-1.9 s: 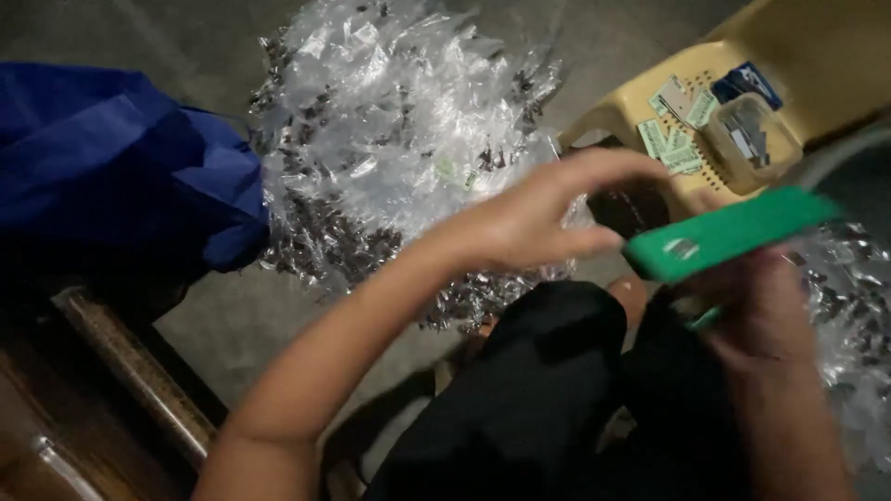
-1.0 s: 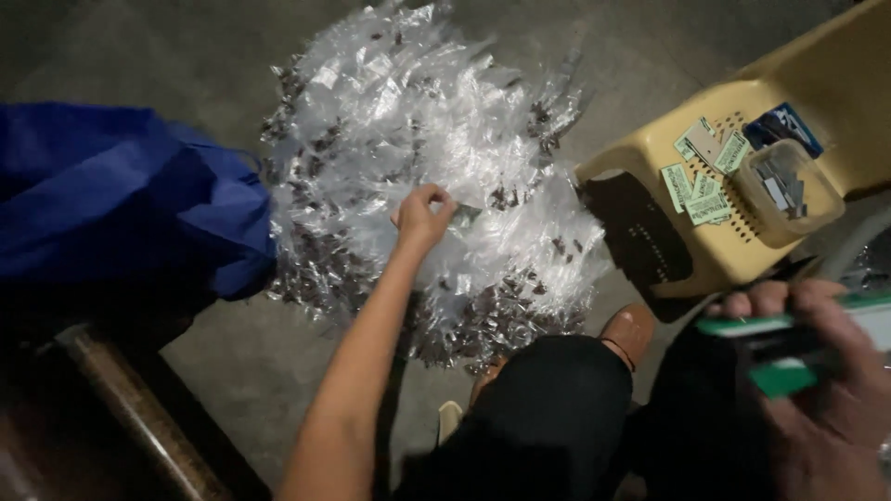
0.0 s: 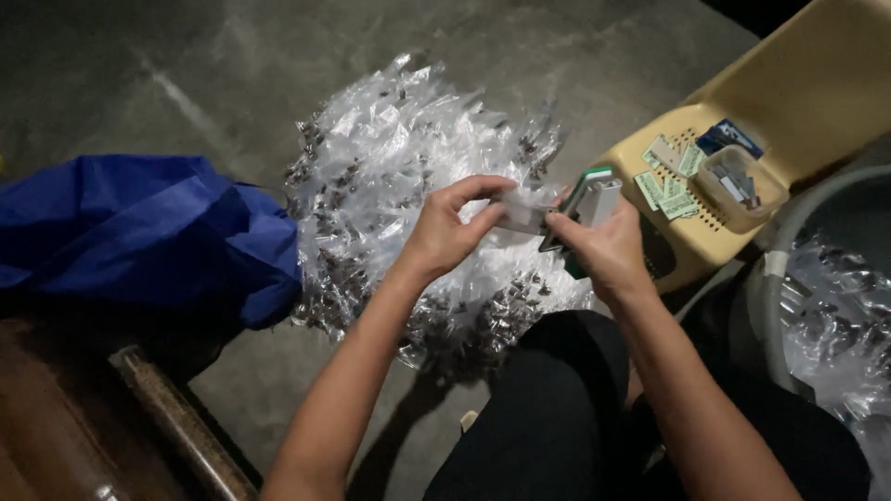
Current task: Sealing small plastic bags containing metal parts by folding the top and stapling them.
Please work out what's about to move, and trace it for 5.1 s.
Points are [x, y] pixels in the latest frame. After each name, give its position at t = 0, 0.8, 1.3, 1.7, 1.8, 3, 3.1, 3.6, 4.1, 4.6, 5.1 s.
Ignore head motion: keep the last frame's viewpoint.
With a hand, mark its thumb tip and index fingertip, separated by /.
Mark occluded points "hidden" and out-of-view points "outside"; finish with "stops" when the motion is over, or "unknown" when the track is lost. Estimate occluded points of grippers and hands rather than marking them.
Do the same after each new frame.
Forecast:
green and white stapler: [590, 206] [691, 218] [651, 207] [734, 236] [743, 242] [743, 229] [744, 235] [721, 243] [701, 207] [681, 204] [693, 210]
pale green label card: [521, 216] [566, 243] [558, 236] [648, 223] [660, 223] [643, 226] [660, 237] [619, 232] [616, 266] [605, 269] [614, 274]
clear plastic bags of small parts: [518, 242] [568, 276] [548, 294] [611, 249] [635, 252] [623, 262] [630, 270] [603, 288] [593, 307] [592, 307] [597, 315]
left hand: [506, 207]/[514, 183] [539, 249]/[547, 240] [543, 241]/[554, 222] [517, 202]/[517, 197] [492, 208]/[490, 209] [640, 232]/[617, 138] [629, 241]/[674, 223] [617, 245]/[616, 189] [625, 270]/[620, 260] [599, 268]/[601, 264] [601, 270]/[614, 267]
right hand: [543, 221]/[559, 202] [684, 182]/[689, 177] [638, 169]/[623, 190] [679, 244]/[721, 238] [693, 248]/[717, 245] [666, 229]/[702, 214] [663, 243]/[695, 220] [647, 239]/[683, 230] [681, 173]/[670, 208] [669, 159]/[657, 199] [670, 167]/[672, 200]

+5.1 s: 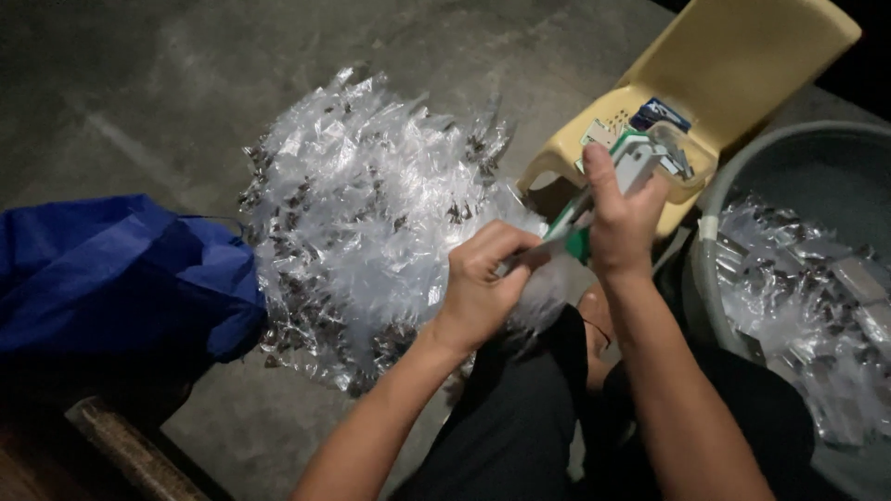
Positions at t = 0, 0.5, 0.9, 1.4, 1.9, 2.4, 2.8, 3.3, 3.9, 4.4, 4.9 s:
green and white stapler: [613, 185] [627, 192] [627, 196] [624, 199] [623, 208] [643, 215] [593, 213] [632, 244] [622, 247] [630, 239] [653, 241]
pale green label card: [536, 255] [552, 249] [557, 254] [555, 241] [555, 258] [545, 245] [541, 261] [547, 231] [570, 232] [583, 237] [595, 253]
clear plastic bags of small parts: [536, 296] [545, 295] [547, 304] [544, 291] [542, 307] [536, 291] [540, 303] [536, 283] [548, 277] [538, 256] [551, 299]
left hand: [535, 253]/[545, 248] [546, 256]/[551, 247] [593, 267]/[572, 231] [558, 252]/[553, 235] [583, 273]/[561, 246] [552, 259]/[534, 244] [561, 271]/[543, 257] [537, 242]/[505, 229] [545, 258]/[549, 244] [562, 234]/[562, 202] [580, 271]/[590, 165]
right hand: [586, 147]/[594, 178] [601, 156]/[612, 178] [603, 143]/[610, 184] [631, 143]/[620, 164] [609, 156]/[612, 189] [683, 173]/[644, 189] [589, 165]/[580, 197] [571, 259]/[585, 241] [597, 254]/[613, 234] [606, 249]/[621, 237] [619, 261]/[645, 229]

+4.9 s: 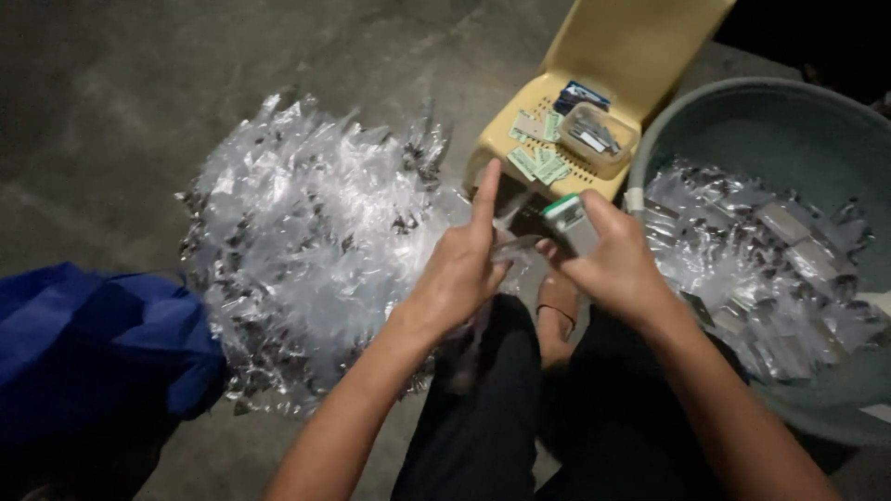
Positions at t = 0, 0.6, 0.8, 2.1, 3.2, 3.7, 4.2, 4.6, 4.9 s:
green and white stapler: [571, 225] [745, 184] [881, 118] [770, 217] hidden [493, 242] [453, 227] [467, 234] [481, 215]
pale green label card: [518, 246] [676, 198] hidden hidden hidden hidden hidden hidden hidden
clear plastic bags of small parts: [484, 299] [607, 251] [752, 174] hidden hidden hidden hidden hidden hidden
pale green label card: hidden hidden hidden [554, 156] hidden [431, 275] [359, 248] [366, 277] [354, 275]
clear plastic bags of small parts: hidden hidden hidden hidden hidden hidden [376, 267] [370, 298] [383, 302]
left hand: [507, 266]/[492, 163] [522, 321]/[522, 292] [498, 298]/[501, 279] [553, 181]/[533, 151] [351, 355]/[344, 364] [330, 285]/[310, 292] [344, 268]/[297, 222] [378, 308]/[369, 271] [369, 280]/[344, 254]
right hand: [544, 250]/[561, 214] [696, 209]/[710, 181] [831, 131]/[863, 109] [751, 215]/[773, 221] unknown

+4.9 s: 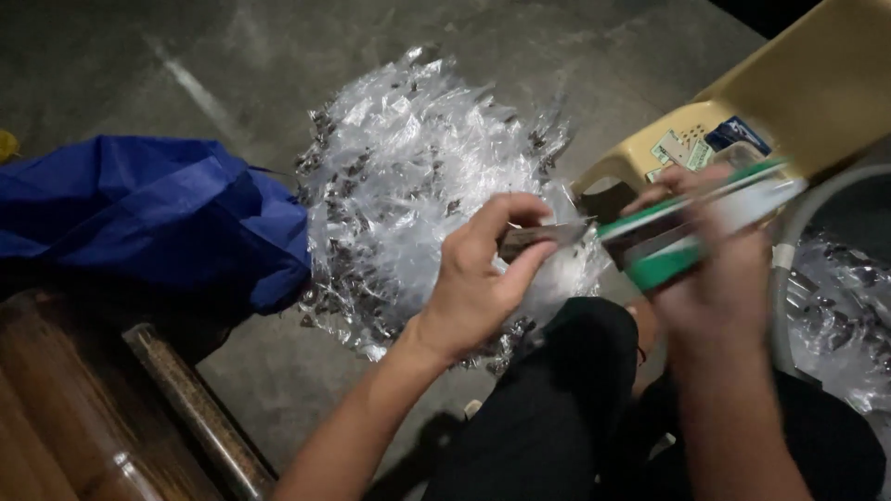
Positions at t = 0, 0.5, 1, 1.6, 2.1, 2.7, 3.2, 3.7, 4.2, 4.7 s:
green and white stapler: [692, 220] [646, 195] [593, 201] [639, 232] [677, 239] [655, 226] [706, 221] [668, 207] [637, 188] [649, 237]
pale green label card: [543, 237] [545, 254] [531, 257] [568, 235] [597, 237] [580, 216] [594, 230] [552, 240] [531, 232] [580, 222]
clear plastic bags of small parts: [564, 271] [559, 281] [544, 291] [560, 261] [581, 265] [570, 247] [587, 261] [557, 269] [529, 281] [566, 255]
left hand: [551, 246]/[546, 214] [563, 257]/[550, 247] [553, 264]/[539, 244] [434, 283]/[431, 283] [416, 278]/[416, 294] [562, 288]/[545, 278] [565, 253]/[592, 230] [533, 247]/[536, 243] [526, 243]/[528, 220] [438, 253]/[431, 259]
right hand: [676, 184]/[702, 186] [665, 156]/[615, 176] [582, 161]/[582, 190] [599, 239]/[628, 218] [624, 242]/[642, 238] [593, 223]/[620, 211] [628, 228]/[669, 224] [676, 167]/[671, 175] [631, 153]/[624, 173] [613, 237]/[632, 224]

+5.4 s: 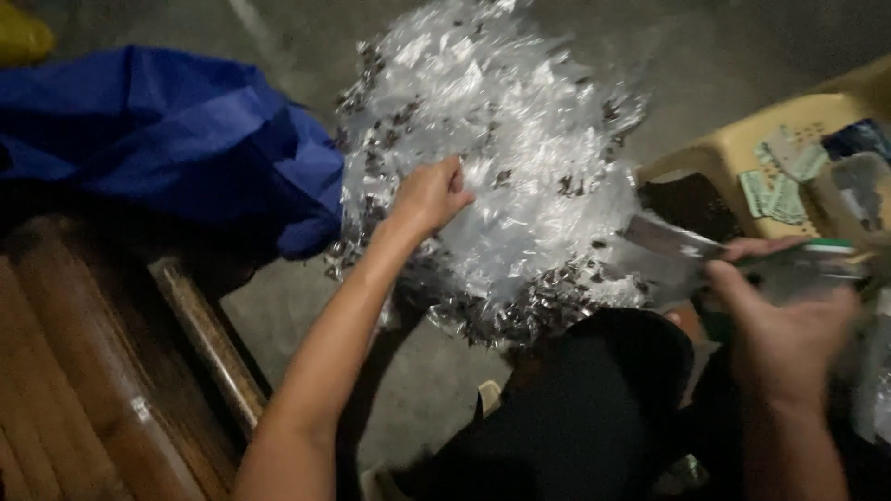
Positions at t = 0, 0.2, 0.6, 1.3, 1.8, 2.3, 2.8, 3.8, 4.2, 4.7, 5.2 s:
green and white stapler: [794, 271] [718, 261] [829, 260] [803, 263] [780, 208] [752, 210] [733, 215] [693, 265] [723, 262] [731, 266] outside
pale green label card: [671, 239] [610, 236] [661, 218] [678, 230] [655, 262] [645, 257] [649, 262] [643, 240] [653, 257] [654, 270] [889, 276]
clear plastic bags of small parts: [651, 267] [610, 269] [654, 265] [653, 290] [658, 302] [640, 305] [647, 308] [630, 268] [623, 229] [626, 300] [764, 310]
left hand: [471, 201]/[459, 197] [558, 181]/[543, 168] [721, 291]/[674, 177] [662, 252]/[694, 229] [679, 270]/[689, 253] [653, 273]/[644, 253] [653, 277]/[640, 254] [624, 252]/[629, 227] [634, 176]/[659, 136] [646, 296]/[691, 226] [612, 329]/[625, 311]
right hand: [713, 261]/[763, 246] [654, 253]/[697, 239] [721, 239]/[782, 232] [707, 248]/[762, 237] [782, 155]/[747, 184] [750, 151]/[716, 190] [734, 156]/[711, 200] [669, 257]/[693, 247] [648, 281]/[679, 269] [683, 289]/[722, 258] outside

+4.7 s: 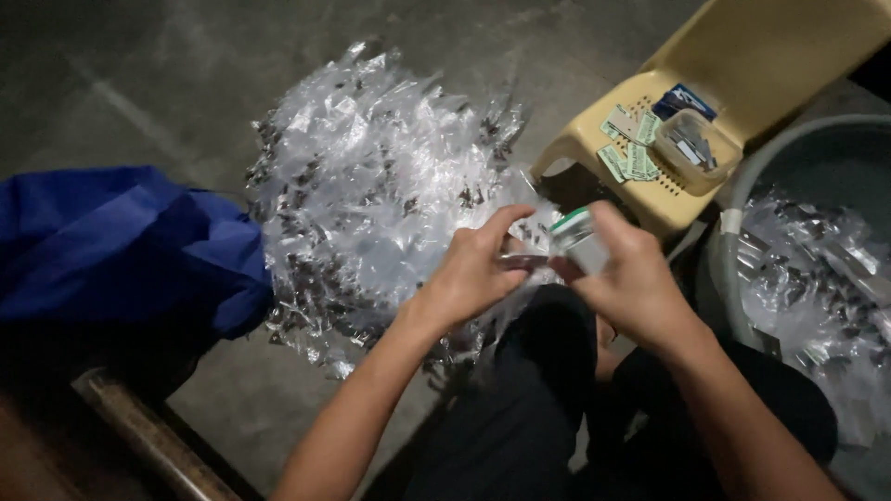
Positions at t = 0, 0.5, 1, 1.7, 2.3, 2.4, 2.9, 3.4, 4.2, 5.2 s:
green and white stapler: [579, 239] [795, 198] [816, 218] [838, 240] [573, 227] [557, 235] [609, 252] [621, 243] [621, 235] [556, 202]
pale green label card: [526, 260] [715, 212] hidden hidden hidden hidden hidden hidden hidden hidden
clear plastic bags of small parts: [512, 292] [638, 267] outside hidden hidden hidden hidden hidden hidden hidden
pale green label card: hidden hidden hidden hidden [506, 224] [490, 236] [566, 246] [545, 244] [539, 244] [501, 261]
clear plastic bag of small parts: hidden hidden hidden hidden hidden hidden hidden hidden [522, 271] [510, 289]
left hand: [530, 284]/[541, 216] [529, 321]/[535, 302] [575, 219]/[582, 207] [592, 149]/[597, 149] [483, 228]/[486, 249] [460, 244]/[468, 263] [386, 316]/[398, 309] [430, 227]/[417, 232] [532, 249]/[545, 238] [520, 267]/[511, 250]
right hand: [552, 269]/[570, 235] [731, 219]/[774, 193] outside [807, 245]/[831, 243] [539, 234]/[552, 214] [520, 248]/[531, 222] [595, 288]/[579, 245] [575, 255]/[592, 237] [560, 248]/[585, 224] [548, 178]/[545, 196]

